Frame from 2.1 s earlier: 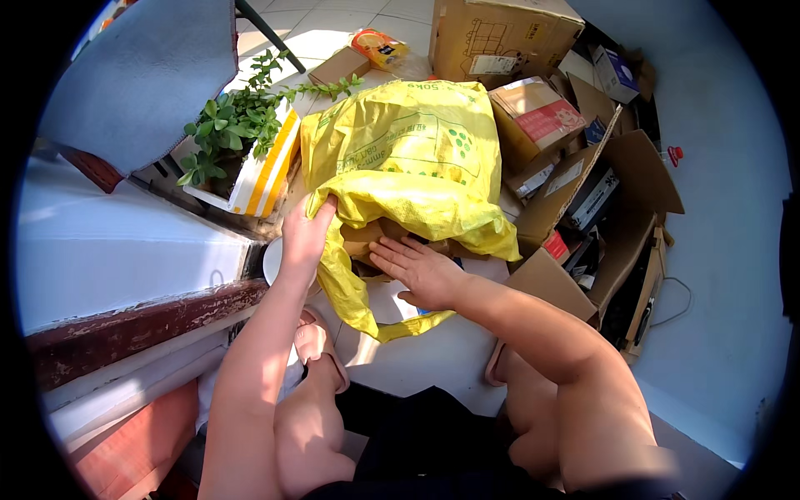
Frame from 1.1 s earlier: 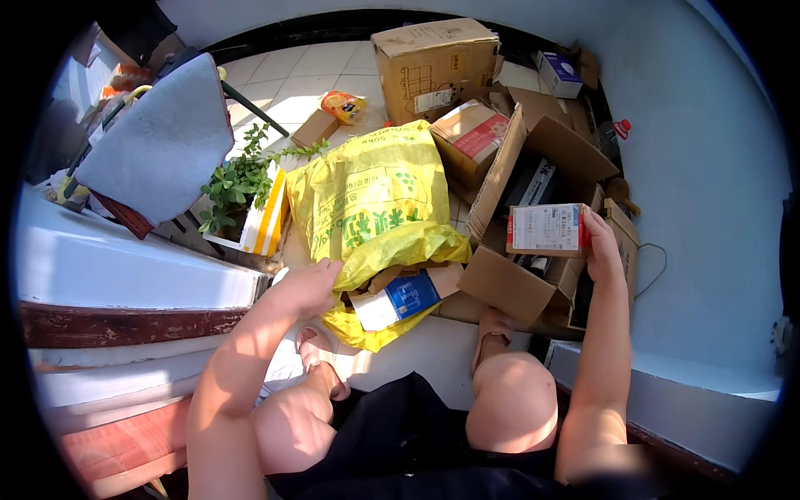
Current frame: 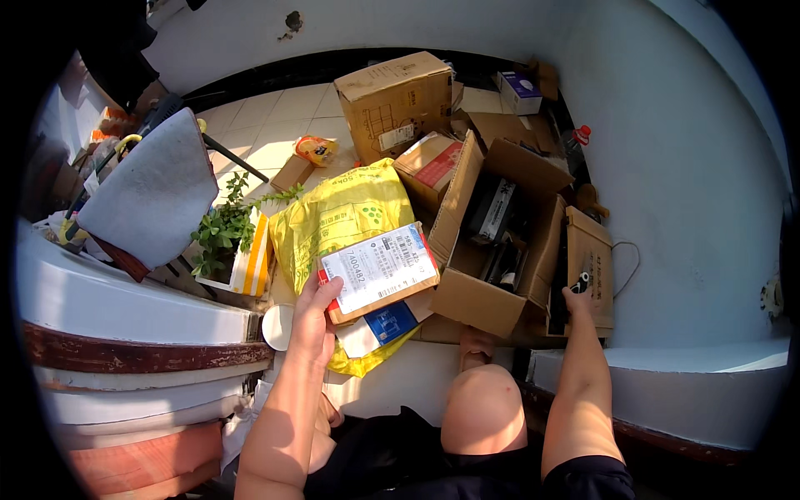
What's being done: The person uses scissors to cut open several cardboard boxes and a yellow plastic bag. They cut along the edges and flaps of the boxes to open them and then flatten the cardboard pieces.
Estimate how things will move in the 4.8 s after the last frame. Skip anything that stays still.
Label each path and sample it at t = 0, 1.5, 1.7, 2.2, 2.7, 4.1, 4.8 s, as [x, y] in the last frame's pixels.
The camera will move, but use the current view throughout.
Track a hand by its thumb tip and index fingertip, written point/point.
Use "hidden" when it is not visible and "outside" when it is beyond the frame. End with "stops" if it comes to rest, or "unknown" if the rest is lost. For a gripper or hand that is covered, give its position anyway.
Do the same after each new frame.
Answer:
small brown box with red tape and shipping label: [378, 271] [200, 367] [190, 385] [239, 450] [182, 492] [278, 488] outside
black-handled scissors: [582, 280] [350, 478] outside outside outside hidden hidden
left hand: [335, 280]/[335, 264] [177, 394]/[176, 368] [169, 412]/[169, 382] [198, 458]/[182, 409] outside/[150, 463] outside outside
right hand: [564, 291]/[592, 287] [406, 459]/[389, 381] [394, 487]/[375, 406] outside/[302, 492] outside [323, 494]/[304, 459] outside

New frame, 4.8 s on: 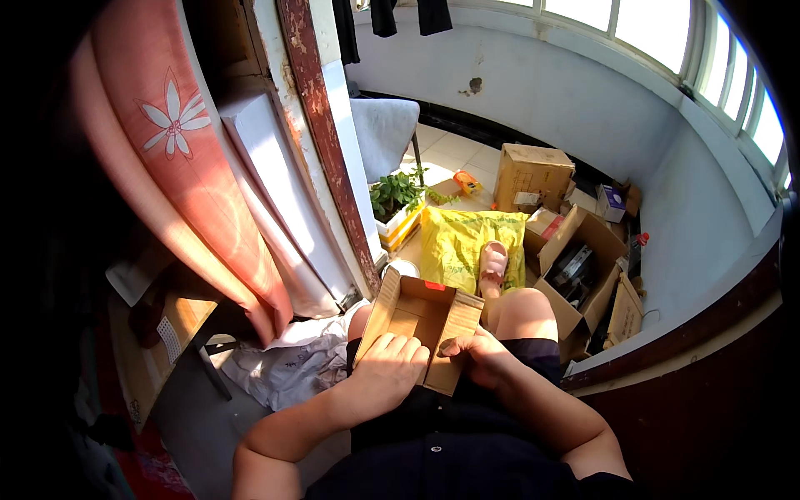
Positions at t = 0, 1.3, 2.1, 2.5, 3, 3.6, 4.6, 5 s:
small brown box with red tape and shipping label: [420, 325] [446, 292] [481, 203] [446, 130] [427, 62] [444, 31] outside outside
black-handled scissors: hidden hidden [521, 190] [510, 122] [526, 44] [492, 15] outside outside
left hand: [408, 377]/[419, 356] [439, 337]/[447, 322] [502, 233]/[488, 209] [453, 141]/[440, 131] [425, 55]/[425, 67] [435, 22]/[440, 36] outside outside
right hand: [447, 349]/[445, 325] [463, 292]/[463, 277] [490, 208]/[516, 201] [512, 117]/[518, 135] [537, 42]/[533, 55] [508, 9]/[496, 20] outside outside

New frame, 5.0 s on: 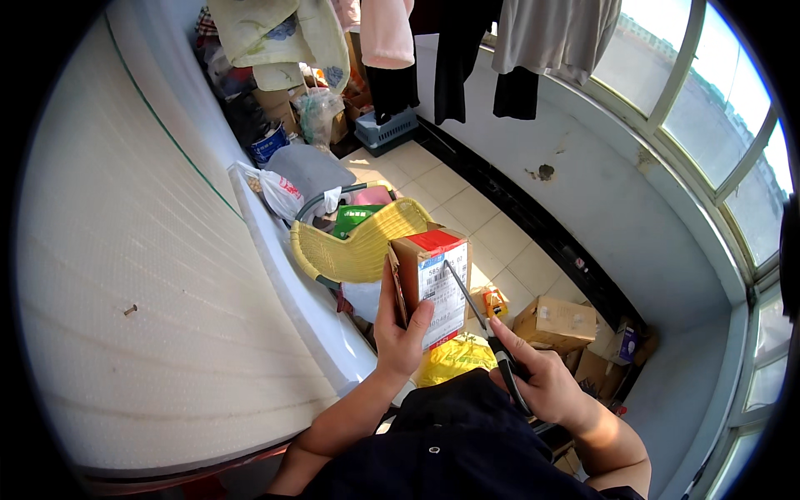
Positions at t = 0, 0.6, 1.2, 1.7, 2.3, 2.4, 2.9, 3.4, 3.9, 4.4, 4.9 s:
small brown box with red tape and shipping label: [431, 285] [441, 273] [524, 273] [521, 292] [502, 289] [501, 290] [521, 287] [517, 311] [481, 379] [466, 421] [468, 458]
black-handled scissors: [492, 340] [502, 343] [588, 236] [566, 261] [545, 249] [540, 244] [551, 244] [555, 285] [523, 366] [514, 435] [511, 457]
left hand: [430, 305]/[394, 262] [441, 286]/[404, 241] [519, 309]/[545, 290] [536, 334]/[533, 297] [477, 294]/[450, 274] [478, 293]/[469, 286] [500, 292]/[489, 286] [493, 312]/[486, 312] [467, 380]/[460, 370] [449, 421]/[449, 406] [453, 460]/[453, 453]
right hand: [498, 374]/[497, 315] [505, 381]/[496, 341] [571, 263]/[564, 249] [551, 279]/[551, 274] [535, 276]/[536, 266] [532, 273]/[533, 263] [542, 265]/[541, 259] [543, 314]/[542, 306] [503, 387]/[512, 368] [486, 445]/[503, 425] [490, 474]/[495, 459]

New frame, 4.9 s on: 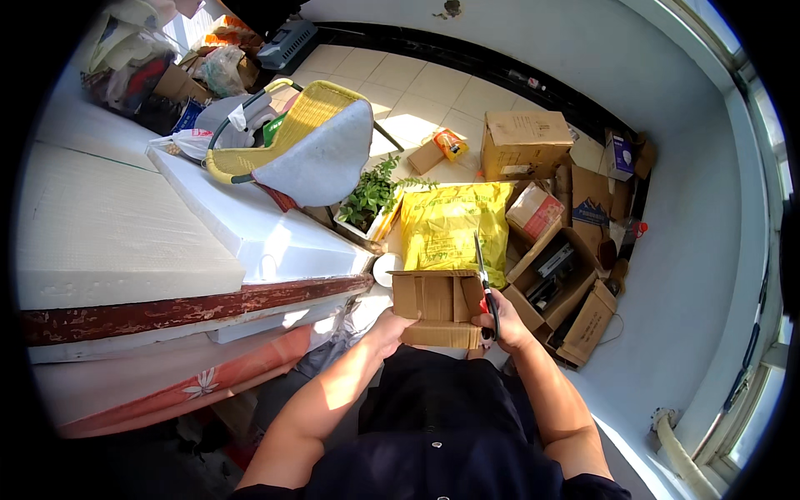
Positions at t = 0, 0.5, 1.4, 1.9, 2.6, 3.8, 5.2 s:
yellow woven plastic sack: [454, 231] [454, 231] [454, 231] [454, 231] [454, 231] [454, 231] [457, 285]
small brown box with red tape and shipping label: [439, 306] [448, 343] [416, 372] [443, 353] [454, 325] [453, 323] [466, 318]
black-handled scissors: [485, 285] [496, 299] [470, 368] [479, 349] [497, 324] stops
left hand: [421, 313]/[423, 306] [425, 336]/[413, 317] [385, 354]/[386, 355] [419, 345]/[417, 343] [442, 319]/[440, 319] [434, 313]/[436, 312] [460, 304]/[462, 296]
right hand: [473, 320]/[476, 299] [473, 330]/[491, 307] [450, 378]/[459, 365] [469, 359]/[479, 345] [497, 338]/[502, 323] [478, 326]/[478, 320] [481, 303]/[489, 303]

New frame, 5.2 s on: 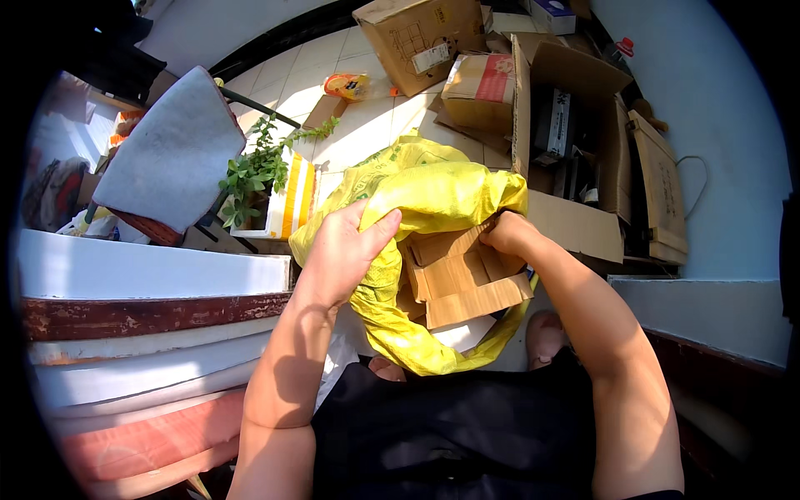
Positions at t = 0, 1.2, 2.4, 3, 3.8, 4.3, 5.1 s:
yellow woven plastic sack: [406, 212] [415, 212] [352, 254] [352, 254] [391, 220] [396, 213] [396, 213]
small brown box with red tape and shipping label: [465, 275] [447, 269] stops
black box with white label and lettered tape: hidden hidden [499, 167] [452, 279] [494, 288] [499, 302] [481, 318]
slim black and white carton: hidden hidden [581, 185] [512, 308] hidden hidden [475, 265]
left hand: [394, 214]/[401, 204] [415, 263]/[416, 250] [414, 186]/[402, 165] [409, 292]/[445, 287] [416, 243]/[397, 228] [482, 307]/[463, 267] [468, 355]/[448, 286]
right hand: [479, 237]/[494, 232] [562, 197]/[585, 187] [582, 199]/[564, 188] [487, 318]/[486, 273] [504, 286]/[497, 279] [507, 294]/[493, 284] [531, 290]/[518, 256]

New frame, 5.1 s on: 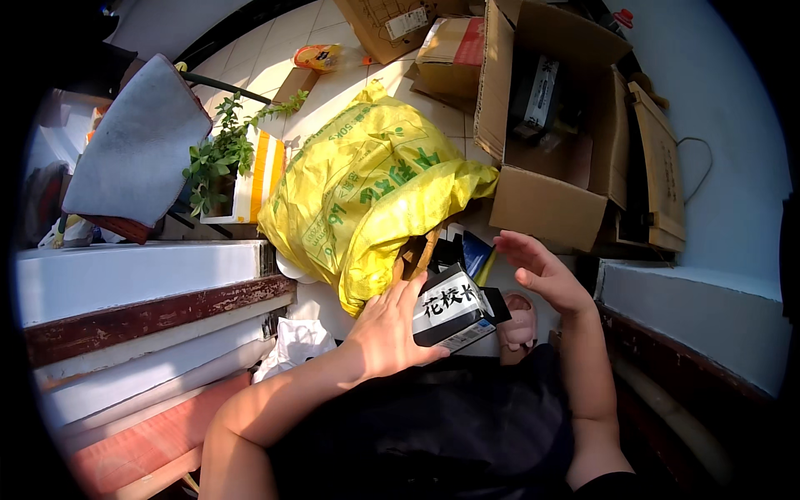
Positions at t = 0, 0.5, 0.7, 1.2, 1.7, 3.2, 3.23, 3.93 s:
black-handled scissors: hidden hidden hidden hidden hidden [574, 231] [544, 235] [481, 296]
black box with white label and lettered tape: [455, 310] [444, 282] [440, 284] [432, 282] [426, 285] [352, 339] [352, 340] [388, 253]
left hand: [440, 350]/[417, 273] [424, 321]/[411, 243] [420, 321]/[407, 252] [414, 318]/[397, 248] [404, 321]/[391, 253] [292, 317]/[281, 250] [304, 319]/[282, 247] [269, 260]/[251, 229]
right hand: [512, 279]/[498, 238] [468, 317]/[470, 245] [463, 318]/[466, 247] [496, 279]/[490, 259] [515, 238]/[513, 222] [491, 337]/[529, 234] [469, 330]/[509, 228] [441, 291]/[445, 246]

